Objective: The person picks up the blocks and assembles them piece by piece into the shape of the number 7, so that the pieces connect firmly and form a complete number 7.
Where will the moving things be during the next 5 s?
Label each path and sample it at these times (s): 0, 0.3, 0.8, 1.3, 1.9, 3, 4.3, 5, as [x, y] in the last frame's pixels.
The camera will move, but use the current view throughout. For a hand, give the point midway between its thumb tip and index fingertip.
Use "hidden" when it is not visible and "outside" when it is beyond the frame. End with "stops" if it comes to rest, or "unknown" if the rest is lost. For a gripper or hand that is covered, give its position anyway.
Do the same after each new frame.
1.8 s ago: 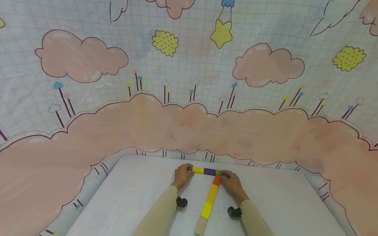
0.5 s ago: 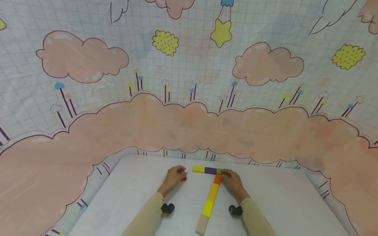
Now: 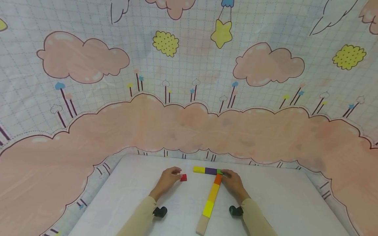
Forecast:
small red cube: [184, 178] [184, 178] [184, 178] [184, 178] [183, 178] [179, 175] [184, 169] [187, 168]

